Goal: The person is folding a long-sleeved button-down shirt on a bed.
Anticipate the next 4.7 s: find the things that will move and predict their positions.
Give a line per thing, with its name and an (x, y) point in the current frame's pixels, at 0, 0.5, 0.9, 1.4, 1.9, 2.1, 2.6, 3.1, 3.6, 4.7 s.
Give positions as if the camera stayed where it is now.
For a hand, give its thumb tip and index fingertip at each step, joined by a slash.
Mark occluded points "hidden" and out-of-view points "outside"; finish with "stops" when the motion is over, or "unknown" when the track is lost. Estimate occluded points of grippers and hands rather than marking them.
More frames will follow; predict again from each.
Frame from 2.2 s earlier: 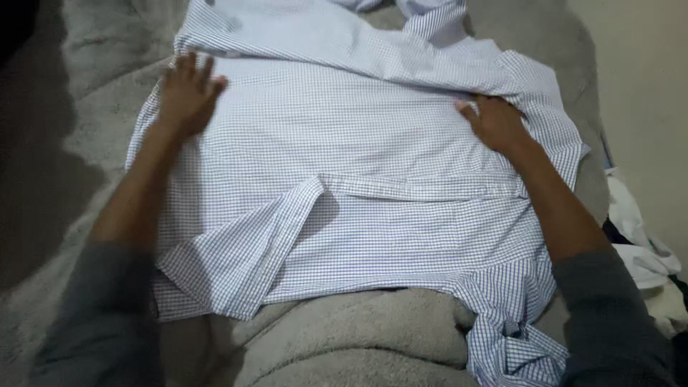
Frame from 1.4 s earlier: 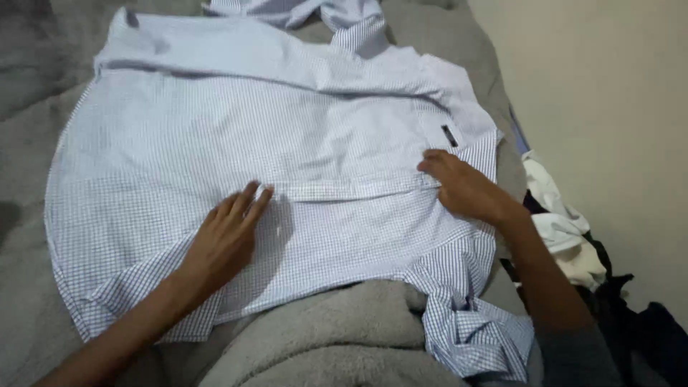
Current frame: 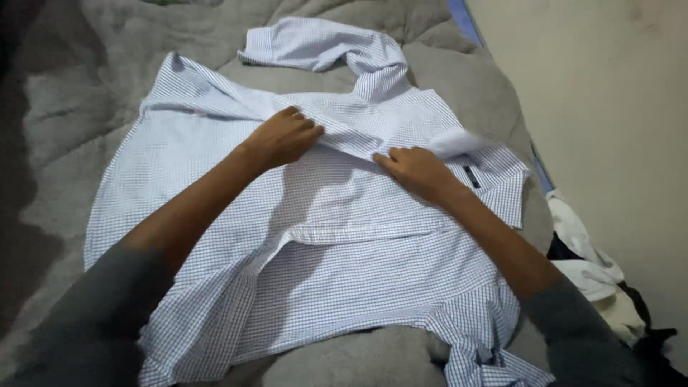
blue and white checked button-down shirt: (328, 204) (333, 212) (342, 212) (335, 231) (335, 232) (338, 228) (320, 220) (319, 226) (318, 224) (319, 230)
left hand: (307, 139)/(315, 136) (211, 146)/(227, 128) (226, 136)/(235, 129) (133, 205)/(150, 191) (136, 264)/(124, 247) (127, 165)/(108, 194) (150, 123)/(132, 137) (124, 126)/(119, 120) (179, 170)/(179, 144) (173, 203)/(170, 173)
right hand: (394, 169)/(374, 157) (436, 187)/(434, 183) (451, 188)/(442, 185) (487, 192)/(469, 185) (482, 208)/(464, 205) (474, 192)/(460, 188) (366, 110)/(353, 103) (355, 111)/(349, 94) (390, 147)/(402, 123) (393, 167)/(394, 143)

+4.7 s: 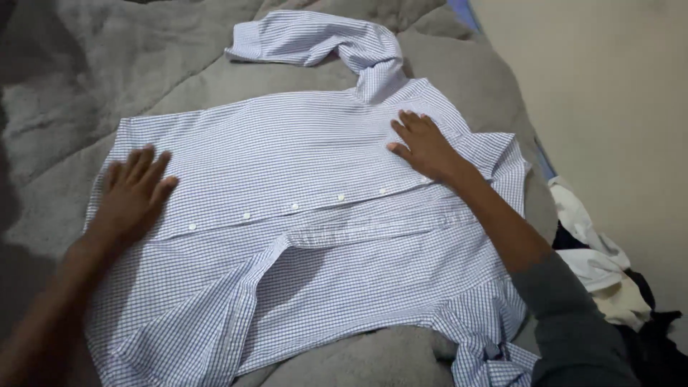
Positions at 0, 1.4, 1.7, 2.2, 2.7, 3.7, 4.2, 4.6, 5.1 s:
blue and white checked button-down shirt: (317, 210) (337, 204) (341, 198) (342, 203) (335, 202) (336, 202) (313, 196) (322, 189) (319, 194)
left hand: (171, 183)/(167, 153) (150, 231)/(163, 216) (138, 217)/(148, 200) (129, 225)/(135, 204) (242, 244)/(226, 200) (212, 136)/(194, 119) (190, 193)/(172, 157) (262, 226)/(261, 185) (499, 369)/(526, 352)
right hand: (390, 146)/(391, 123) (452, 165)/(455, 165) (455, 165)/(455, 166) (457, 164)/(473, 153) (378, 213)/(378, 169) (332, 186)/(332, 144) (402, 162)/(406, 130) (453, 207)/(435, 190) (464, 240)/(431, 259)

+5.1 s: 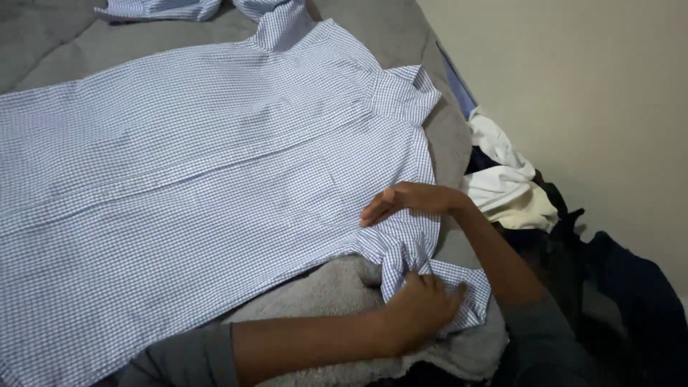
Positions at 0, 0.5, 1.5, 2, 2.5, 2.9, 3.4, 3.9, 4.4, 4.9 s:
blue and white checked button-down shirt: (231, 172) (230, 177) (248, 184) (246, 184) (240, 171) (241, 178) (251, 179) (254, 178) (231, 170) (245, 176)
left hand: (440, 312)/(462, 291) (272, 121)/(295, 117) (346, 200)/(350, 198) (282, 60)/(300, 73) (171, 56)/(189, 52) (155, 82)/(166, 81) (156, 89)/(147, 77) (145, 119)/(101, 105) (332, 233)/(332, 184) (351, 267)/(376, 247)
right hand: (385, 194)/(360, 220) (409, 144)/(384, 165) (348, 236)/(350, 196) (359, 243)/(336, 214) (360, 240)/(338, 214) (334, 260)/(330, 235) (349, 259)/(335, 244) (351, 263)/(352, 256) (406, 184)/(408, 169) (432, 189)/(437, 181)

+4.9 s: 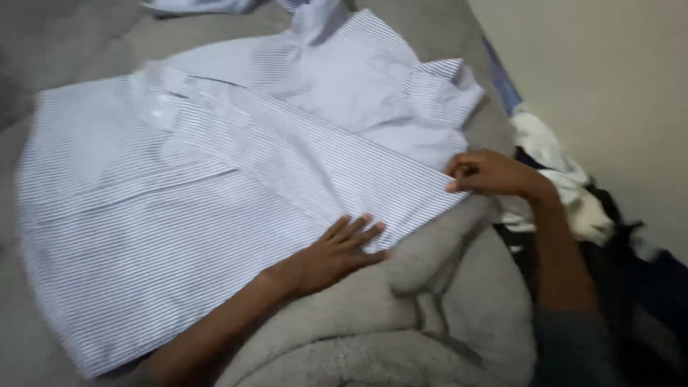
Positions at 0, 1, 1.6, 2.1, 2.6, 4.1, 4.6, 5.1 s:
blue and white checked button-down shirt: (258, 172) (257, 176) (249, 174) (260, 175) (281, 168) (268, 162) (273, 179) (270, 186)
left hand: (359, 267)/(386, 249) (236, 122)/(215, 89) (362, 264)/(380, 255) (365, 261)/(371, 264) (260, 146)/(235, 106) (304, 60)/(337, 68) (276, 163)/(297, 171) (266, 235)/(277, 212)
right hand: (446, 192)/(451, 184) (451, 200)/(448, 196) (453, 201)/(446, 185) (457, 197)/(454, 187) (461, 164)/(459, 159) outside (294, 248)/(287, 227) (357, 137)/(336, 138)

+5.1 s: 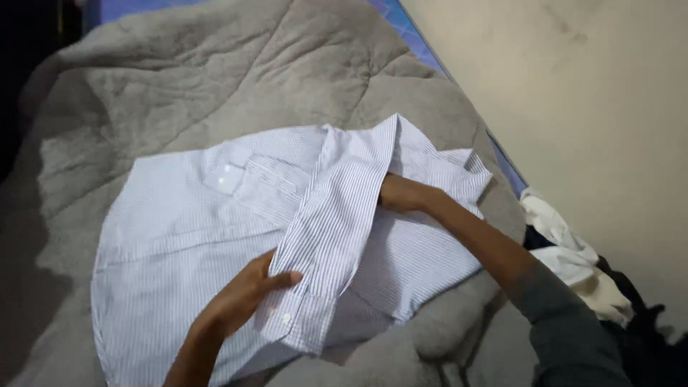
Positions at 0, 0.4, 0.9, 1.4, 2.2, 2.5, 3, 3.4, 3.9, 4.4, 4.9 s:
blue and white checked button-down shirt: (301, 236) (301, 227) (295, 232) (287, 230) (293, 225) (292, 235) (290, 231) (294, 230) (300, 235) (301, 239) (298, 252)
left hand: (300, 278)/(309, 259) (275, 282)/(268, 264) (253, 296)/(258, 292) (238, 281)/(236, 278) (290, 187)/(276, 181) (330, 118)/(312, 114) (325, 118)/(329, 112) (341, 147)/(352, 136) (368, 199)/(355, 166) (297, 248)/(281, 213) (270, 297)/(268, 280)
right hand: (381, 196)/(362, 197) (346, 124)/(349, 129) (328, 124)/(323, 126) (392, 128)/(378, 121) (402, 115)/(394, 112) (406, 124)/(402, 119) (409, 122)/(408, 114) (418, 122)/(412, 118) (351, 153)/(352, 137) (389, 142)/(377, 140) (384, 163)/(369, 163)

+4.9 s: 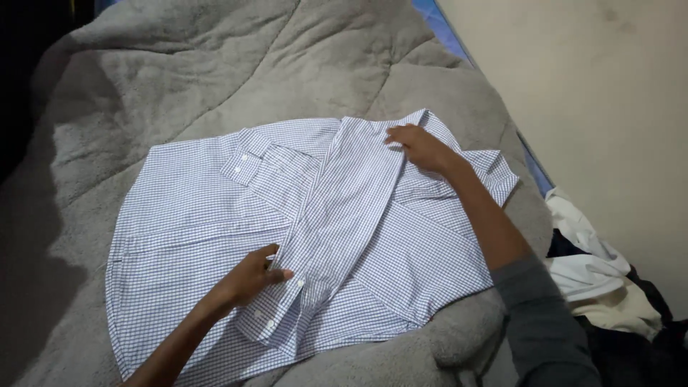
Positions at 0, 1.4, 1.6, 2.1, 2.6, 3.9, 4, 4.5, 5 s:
blue and white checked button-down shirt: (312, 231) (299, 220) (303, 219) (289, 213) (285, 215) (296, 213) (301, 217) (324, 231) (324, 231)
left hand: (286, 273)/(283, 257) (370, 130)/(370, 116) (407, 193)/(409, 169) (429, 177)/(429, 168) (421, 166)/(423, 162) (443, 185)/(438, 155) (430, 191)/(427, 158) (322, 367)/(313, 307) outside/(296, 347)
right hand: (401, 144)/(386, 144) (425, 104)/(425, 104) (441, 108)/(440, 105) (467, 154)/(473, 151) (463, 153)/(474, 150) (424, 122)/(421, 111) (413, 134)/(413, 115) (418, 269)/(398, 222) (429, 344)/(390, 314)

